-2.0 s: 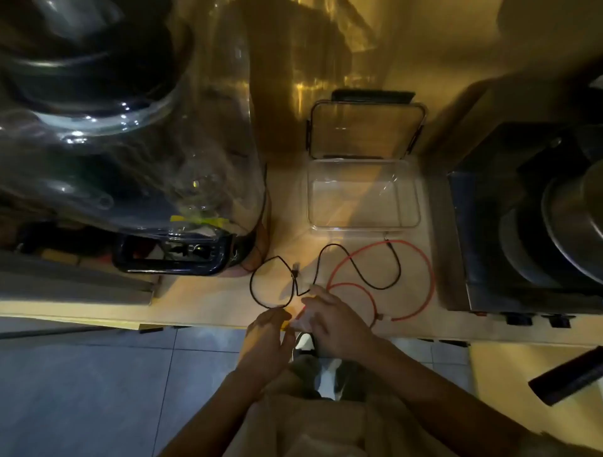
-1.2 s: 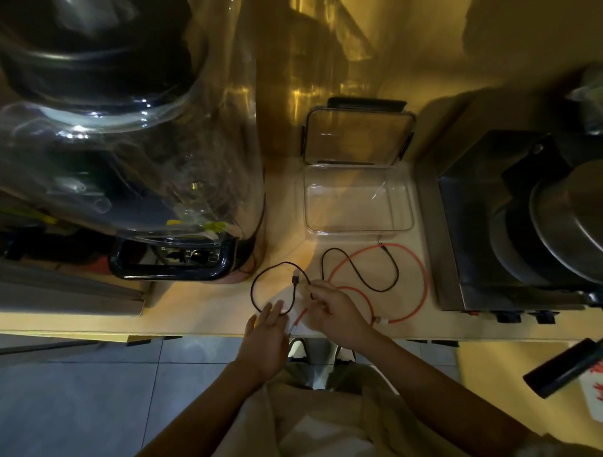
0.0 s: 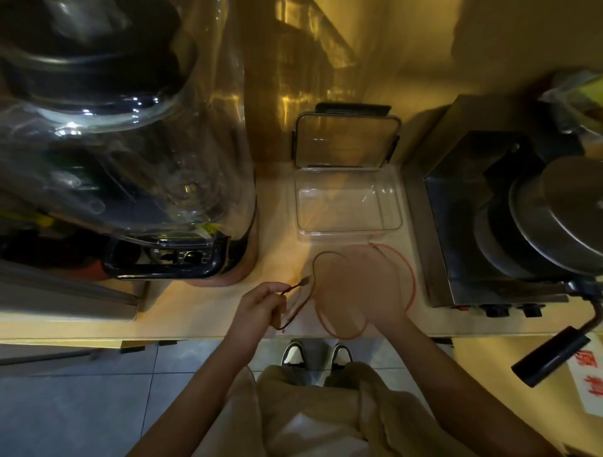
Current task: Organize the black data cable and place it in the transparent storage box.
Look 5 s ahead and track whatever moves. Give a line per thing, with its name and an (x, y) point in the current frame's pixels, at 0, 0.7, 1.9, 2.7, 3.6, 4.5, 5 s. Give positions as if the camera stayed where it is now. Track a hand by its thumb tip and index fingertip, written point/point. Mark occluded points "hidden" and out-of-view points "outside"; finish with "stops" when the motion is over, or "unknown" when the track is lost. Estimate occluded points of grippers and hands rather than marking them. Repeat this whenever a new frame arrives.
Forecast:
black data cable: (313, 283) (344, 265) (320, 292) (333, 276) (363, 281) (344, 295) (353, 263)
left hand: (278, 298)/(288, 291) (297, 285)/(313, 304) (283, 246)/(297, 273) (289, 261)/(292, 291) (272, 243)/(278, 270) (321, 255)/(299, 285) (347, 297)/(337, 329)
right hand: (351, 267)/(342, 253) (387, 228)/(385, 213) (333, 301)/(330, 304) (354, 220)/(346, 207) (408, 267)/(397, 263) (390, 265)/(399, 282) (396, 233)/(390, 255)

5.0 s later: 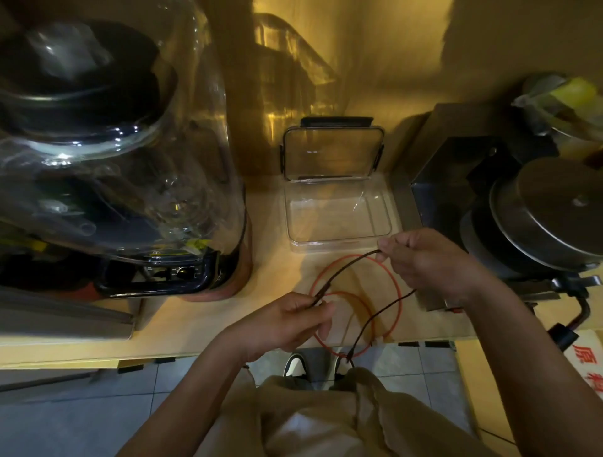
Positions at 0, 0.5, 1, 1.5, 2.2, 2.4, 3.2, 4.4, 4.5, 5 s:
black data cable: (339, 270) (341, 287) (340, 290) (345, 290) (311, 298) (316, 316) (325, 316) (325, 285) (319, 287) (342, 293)
left hand: (334, 304)/(325, 336) (297, 264)/(290, 294) (295, 256)/(299, 279) (326, 258)/(356, 279) (281, 243)/(299, 272) (268, 244)/(288, 268) (300, 261)/(305, 288) (318, 257)/(338, 291) (312, 253)/(326, 287) (291, 251)/(291, 294)
right hand: (378, 240)/(375, 261) (412, 229)/(409, 240) (425, 229)/(412, 230) (361, 256)/(347, 255) (322, 323)/(330, 337) (333, 325)/(340, 343) (390, 292)/(404, 311) (339, 307)/(348, 322) (336, 316)/(340, 335) (353, 318)/(352, 317)

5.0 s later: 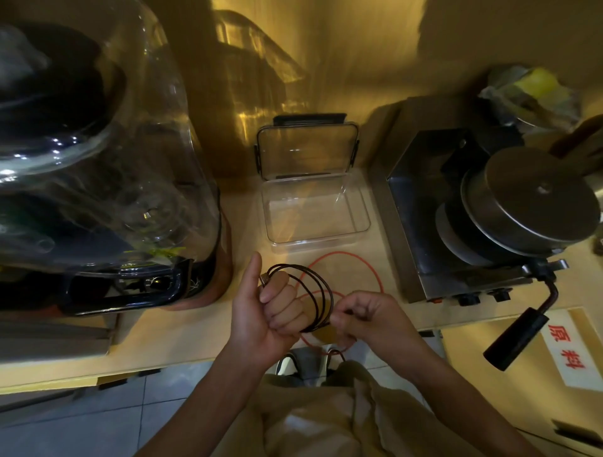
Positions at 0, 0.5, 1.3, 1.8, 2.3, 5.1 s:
black data cable: (318, 294) (313, 283) (296, 275) (318, 271) (315, 254) (284, 213)
left hand: (264, 255)/(266, 299) (295, 273)/(277, 308) (275, 256)/(272, 285) (283, 267)/(304, 279) (293, 242)/(310, 241) (288, 212)/(283, 218)
right hand: (332, 318)/(331, 318) (316, 295)/(305, 301) (315, 266)/(311, 297) (345, 260)/(346, 279) (339, 233)/(323, 230) (297, 213)/(304, 212)

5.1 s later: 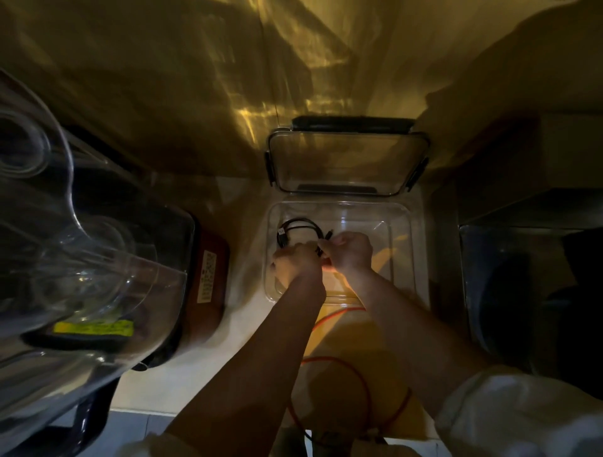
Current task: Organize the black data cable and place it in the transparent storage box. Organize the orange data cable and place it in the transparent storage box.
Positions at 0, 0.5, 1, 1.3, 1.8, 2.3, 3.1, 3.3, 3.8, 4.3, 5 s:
black data cable: (301, 236) (303, 240) (302, 244) (301, 249) stops
orange data cable: (347, 366) (347, 366) (347, 366) (347, 366) (347, 366) (347, 366) (342, 369) (340, 362) (336, 354) (349, 357) (335, 375)
right hand: (317, 244)/(325, 247) (329, 252)/(324, 250) (335, 252)/(334, 254) (341, 254)/(335, 255) (344, 319)/(337, 313) (358, 371)/(350, 371) (358, 383)/(359, 391) (362, 385)/(362, 394) (362, 399)/(355, 394) (366, 419)/(367, 413) (365, 404)/(350, 408)

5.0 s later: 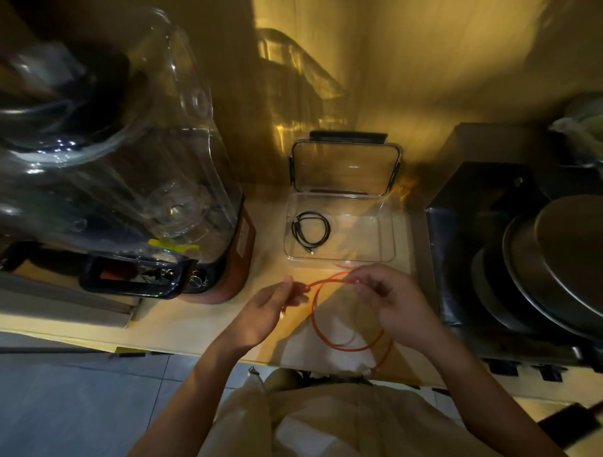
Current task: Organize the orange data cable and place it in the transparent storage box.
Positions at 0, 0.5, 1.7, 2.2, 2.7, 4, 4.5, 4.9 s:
orange data cable: (334, 282) (330, 280) (353, 263) (319, 305) (313, 320) (334, 275) (338, 267) (328, 258)
left hand: (288, 275)/(308, 290) (293, 268)/(336, 295) (264, 228)/(287, 207) (287, 231)/(299, 206) (318, 267)/(332, 262) (298, 286)/(265, 314) (266, 258)/(245, 297) (244, 242)/(231, 287)
right hand: (354, 286)/(344, 280) (364, 267)/(353, 260) (371, 289)/(378, 295) (338, 314)/(346, 319) (329, 313)/(329, 319) (412, 254)/(412, 258) (415, 261)/(420, 254) (405, 268)/(410, 266)

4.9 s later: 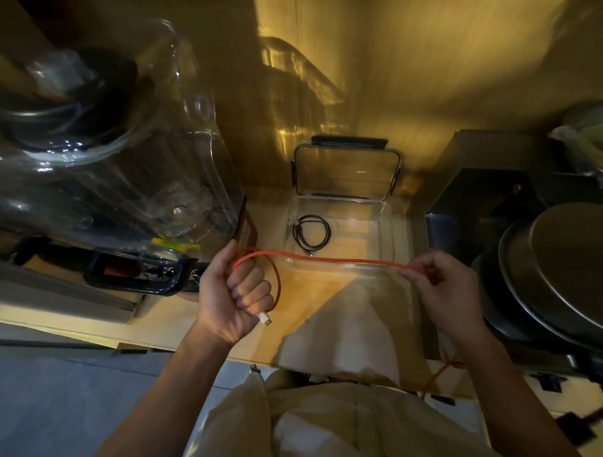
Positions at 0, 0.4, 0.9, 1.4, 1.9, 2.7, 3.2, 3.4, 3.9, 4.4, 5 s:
orange data cable: (325, 260) (319, 220) (326, 262) (322, 290) (306, 321) (301, 329) (303, 283) (300, 286) (304, 299) (300, 277) (297, 270)
left hand: (242, 243)/(228, 286) (254, 246)/(239, 286) (249, 248)/(240, 278) (254, 248)/(260, 264) (306, 257)/(324, 267) (317, 272)/(329, 283) (329, 300)/(321, 328) (329, 297)/(313, 331) (313, 308)/(276, 325) (286, 287)/(250, 310) (260, 261)/(241, 294)
right hand: (401, 272)/(406, 270) (396, 266)/(388, 280) (368, 303)/(361, 291) (355, 316)/(342, 307) (334, 327)/(320, 315) (322, 329)/(315, 323) (323, 324)/(331, 312) (332, 313)/(339, 308) (370, 289)/(373, 287) (397, 287)/(401, 283) (378, 282)/(373, 278)

